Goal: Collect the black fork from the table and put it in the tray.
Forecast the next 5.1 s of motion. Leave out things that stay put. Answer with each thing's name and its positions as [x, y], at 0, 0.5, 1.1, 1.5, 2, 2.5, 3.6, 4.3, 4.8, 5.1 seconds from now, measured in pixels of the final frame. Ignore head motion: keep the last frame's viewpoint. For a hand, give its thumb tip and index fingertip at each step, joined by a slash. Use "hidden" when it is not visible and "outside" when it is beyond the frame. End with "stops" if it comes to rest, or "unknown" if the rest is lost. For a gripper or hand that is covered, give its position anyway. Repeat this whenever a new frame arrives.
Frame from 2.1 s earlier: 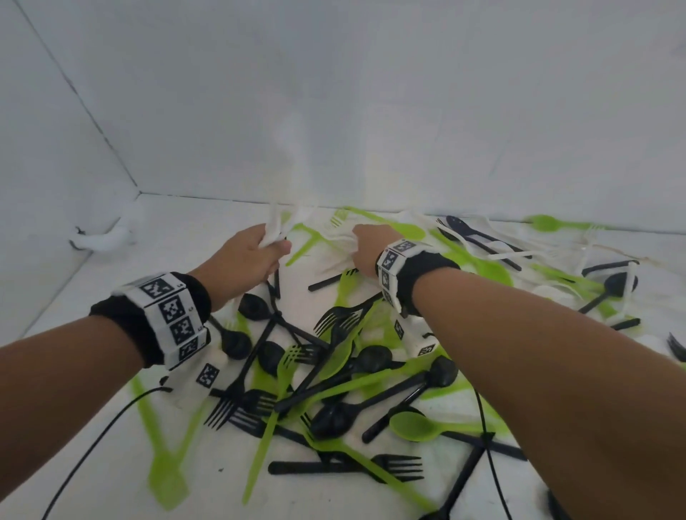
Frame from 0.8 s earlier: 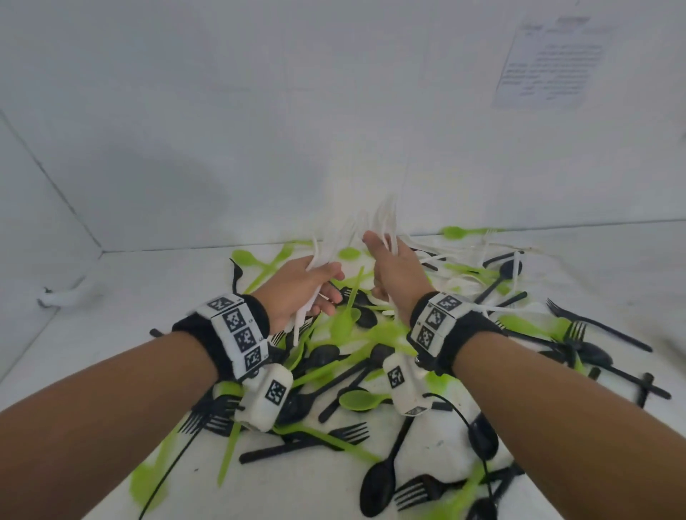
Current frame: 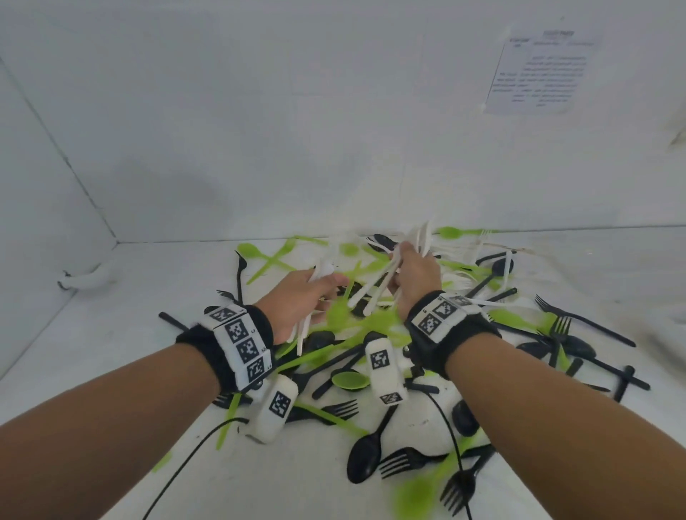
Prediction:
bunch of white plastic forks: [315, 287] [333, 289] [347, 286] [354, 283] [365, 287] [345, 283] [340, 279] [338, 284] [319, 281] [330, 280]
bunch of white plastic forks: [394, 263] [367, 259] [372, 254] [381, 248] [408, 258] [369, 249] [368, 249] [369, 250] [355, 256] [348, 262]
left hand: [343, 276]/[348, 285] [356, 286]/[357, 289] [338, 274]/[342, 278] [329, 283]/[331, 284] [330, 290]/[341, 294] [356, 278]/[373, 273] [348, 261]/[354, 262] [347, 264]/[347, 264] [331, 257]/[334, 262] [338, 261]/[351, 265]
right hand: [400, 245]/[395, 251] [354, 252]/[345, 263] [357, 252]/[348, 262] [364, 245]/[356, 260] [398, 252]/[390, 263] [351, 257]/[341, 258] [358, 259]/[351, 251] [346, 248]/[344, 260] [350, 272]/[344, 246] [342, 291]/[325, 254]

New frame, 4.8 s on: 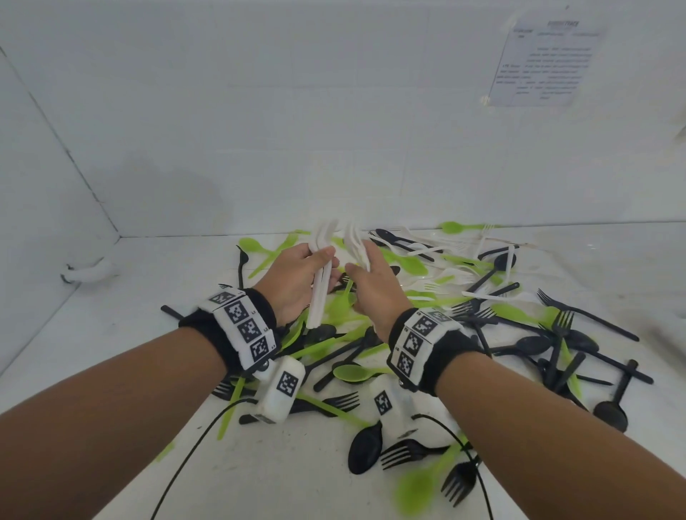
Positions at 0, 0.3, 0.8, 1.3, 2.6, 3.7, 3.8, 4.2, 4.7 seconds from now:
bunch of white plastic forks: [320, 273] [332, 273] [340, 269] [349, 274] [331, 279] [325, 281] stops
bunch of white plastic forks: [357, 249] [349, 255] [356, 270] [362, 277] [357, 244] [341, 248] [341, 249] [343, 254] hidden
left hand: [333, 249]/[336, 255] [340, 254]/[353, 258] [348, 267]/[352, 262] [357, 278]/[363, 262] [336, 258]/[345, 257] [327, 256]/[332, 259] [328, 258]/[334, 262] [331, 264]/[339, 265] [327, 253]/[338, 255]
right hand: [352, 265]/[346, 239] [344, 284]/[327, 247] [341, 284]/[325, 255] [349, 272]/[333, 265] [353, 249]/[344, 264] [330, 282]/[309, 269] [333, 282]/[310, 269] [336, 269]/[326, 250] [339, 262]/[323, 243]

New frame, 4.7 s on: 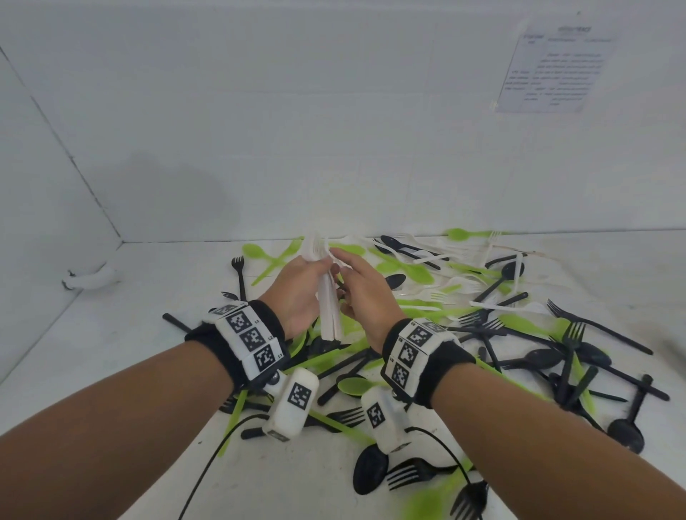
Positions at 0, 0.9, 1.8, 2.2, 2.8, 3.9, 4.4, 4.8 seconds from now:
bunch of white plastic forks: [326, 287] [314, 274] [317, 271] [313, 286] [323, 260] [303, 265] [291, 264] [288, 264]
left hand: [332, 262]/[343, 264] [320, 249]/[330, 253] [322, 239]/[334, 246] [325, 259]/[344, 274] [319, 276]/[313, 269] [303, 280]/[303, 271] [294, 277]/[293, 272] [290, 280]/[296, 272]
right hand: [344, 272]/[328, 252] [329, 265]/[318, 243] [325, 262]/[306, 241] [347, 261]/[308, 263] [361, 253]/[349, 246] [357, 254]/[358, 259] [333, 274]/[329, 260] [330, 282]/[333, 281]

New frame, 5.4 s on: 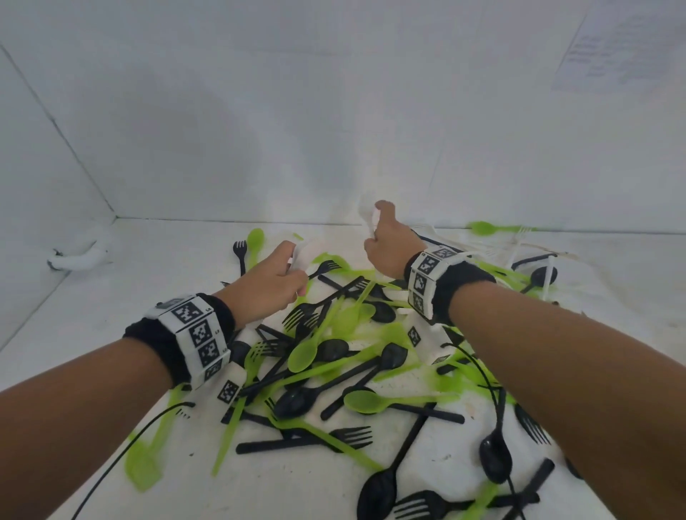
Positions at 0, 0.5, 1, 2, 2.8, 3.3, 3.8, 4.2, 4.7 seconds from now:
bunch of white plastic forks: [299, 257] [470, 272] outside outside outside outside outside outside outside
white plastic spoon: [372, 215] [544, 229] outside outside outside outside hidden hidden hidden
left hand: [303, 281]/[306, 269] [438, 294]/[447, 278] [684, 345]/[673, 333] outside outside outside outside outside outside
right hand: [372, 240]/[375, 211] [554, 244]/[540, 253] outside outside outside outside outside outside outside

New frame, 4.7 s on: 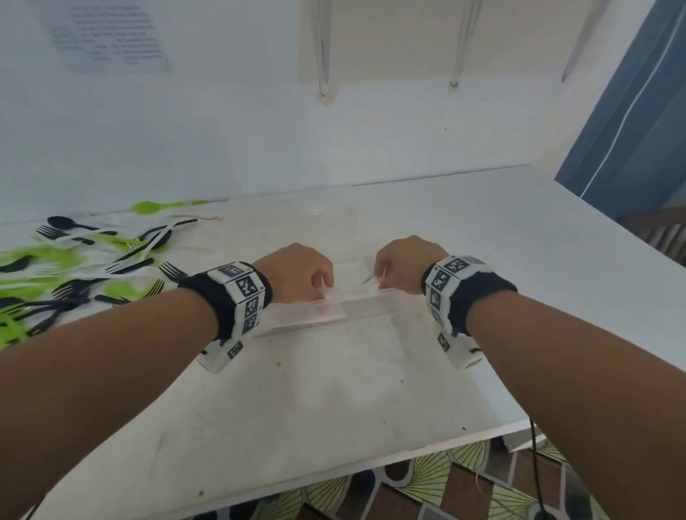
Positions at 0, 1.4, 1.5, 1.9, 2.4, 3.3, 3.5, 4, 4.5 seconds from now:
bunch of white plastic forks: [353, 283] [329, 285] stops
handful of white plastic cutlery: hidden hidden hidden hidden [74, 273] [34, 268] [23, 278] [17, 261] [21, 263]
handful of white plastic forks: hidden hidden hidden hidden [138, 241] [121, 238] [91, 250] [72, 266] [78, 264]
left hand: [324, 298]/[330, 284] [308, 258]/[298, 236] [274, 248]/[256, 213] [105, 281]/[90, 272] [65, 268]/[68, 270] [18, 276]/outside [5, 285]/outside [7, 277]/outside [10, 284]/[6, 277]
right hand: [378, 283]/[378, 277] [331, 242]/[341, 236] [292, 234]/[309, 218] [139, 255]/[168, 243] [142, 254]/[139, 250] [121, 239]/[135, 245] [89, 253]/[100, 249] [82, 280]/[88, 279] [93, 269]/[98, 272]

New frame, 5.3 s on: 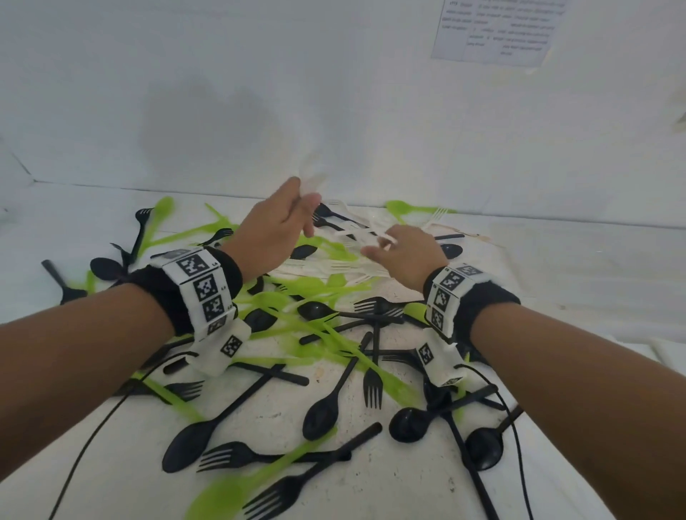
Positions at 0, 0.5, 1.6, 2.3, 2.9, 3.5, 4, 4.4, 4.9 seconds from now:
handful of white plastic cutlery: [309, 182] [276, 254] [279, 239] [284, 233] [337, 277] [270, 266] [322, 238] [370, 225] [335, 226]
handful of white plastic forks: [372, 236] [329, 269] [334, 250] [338, 206] [412, 238] [319, 264] [384, 204] [421, 229] [389, 219]
left hand: [316, 194]/[306, 216] [265, 260]/[266, 269] [307, 237]/[298, 256] [277, 256]/[267, 255] [327, 281]/[312, 281] [262, 276]/[244, 284] [311, 255]/[305, 258] [356, 235]/[350, 228] [321, 245]/[311, 243]
right hand: [362, 246]/[382, 247] [347, 289]/[340, 288] [342, 258]/[339, 246] [344, 217]/[348, 225] [405, 252]/[413, 258] [332, 274]/[330, 271] [378, 215]/[388, 231] [421, 242]/[425, 252] [390, 228]/[395, 237]

